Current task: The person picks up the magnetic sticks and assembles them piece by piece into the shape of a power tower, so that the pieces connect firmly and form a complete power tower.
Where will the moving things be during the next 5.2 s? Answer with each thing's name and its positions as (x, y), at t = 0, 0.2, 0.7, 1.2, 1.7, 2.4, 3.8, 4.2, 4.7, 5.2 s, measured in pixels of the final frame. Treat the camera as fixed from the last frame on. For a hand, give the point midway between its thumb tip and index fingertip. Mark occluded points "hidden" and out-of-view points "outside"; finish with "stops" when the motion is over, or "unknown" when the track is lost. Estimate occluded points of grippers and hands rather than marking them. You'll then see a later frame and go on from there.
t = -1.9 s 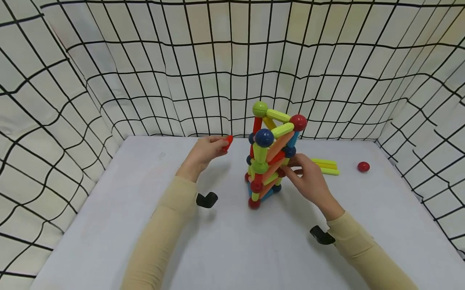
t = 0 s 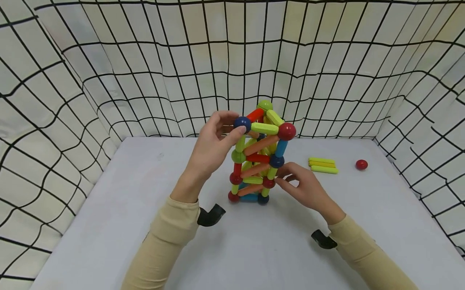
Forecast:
magnetic stick and ball tower: (259, 157) (256, 157) (251, 160) (256, 160) (269, 158) (272, 157) (269, 156) stops
lime green magnetic stick: (324, 169) (324, 169) (324, 169) (317, 174) (313, 106) (289, 108) (296, 94) stops
yellow magnetic stick: (323, 164) (323, 164) (323, 164) (323, 164) (323, 164) (323, 164) (319, 168) (314, 166) (309, 135) (292, 110)
left hand: (233, 124) (228, 126) (228, 150) (235, 158) (249, 155) (251, 155) (259, 163) (252, 156) (241, 125) (246, 128)
right hand: (268, 176) (274, 174) (320, 166) (310, 174) (304, 114) (282, 114) (312, 167) (303, 167) (300, 135) (283, 111)

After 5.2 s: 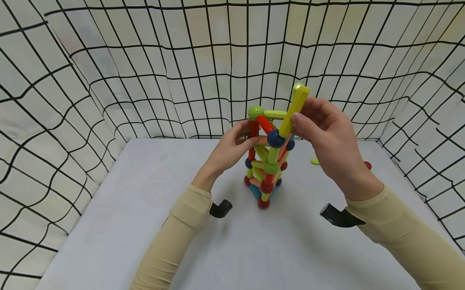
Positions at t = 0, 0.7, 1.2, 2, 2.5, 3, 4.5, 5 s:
magnetic stick and ball tower: (269, 159) (269, 159) (265, 159) (259, 150) (258, 157) stops
lime green magnetic stick: (296, 91) (296, 91) (296, 91) (296, 91) (296, 91) (296, 91) (296, 91) (256, 92)
yellow magnetic stick: (294, 112) (286, 107) (289, 107) (277, 86) (277, 86) (277, 86) (277, 86) (279, 82)
lime green magnetic stick: (315, 162) (315, 162) (315, 162) (315, 162) (320, 169) (300, 128) (274, 106) (275, 105)
left hand: (249, 130) (249, 132) (246, 134) (242, 139) (255, 155) (239, 136) (234, 114) (243, 104)
right hand: (285, 113) (279, 109) (285, 118) (317, 143) (314, 169) (292, 132) (266, 107) (269, 95)

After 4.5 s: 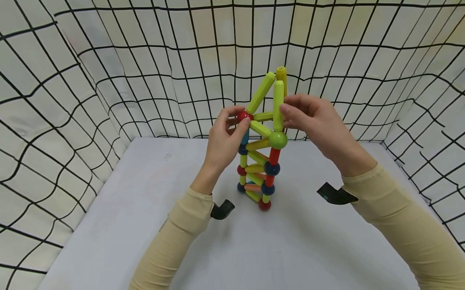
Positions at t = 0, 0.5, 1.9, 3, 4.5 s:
lime green magnetic stick: (261, 93) (262, 92) (261, 94) (268, 91) (270, 86)
yellow magnetic stick: (283, 81) (284, 83) (289, 90) stops
red magnetic ball: (370, 168) (370, 168) (370, 168) (327, 89) (286, 67)
left hand: (238, 115) (248, 104) (245, 110) (249, 105) (260, 106)
right hand: (270, 107) (273, 96) (365, 156) (318, 89) (277, 66)

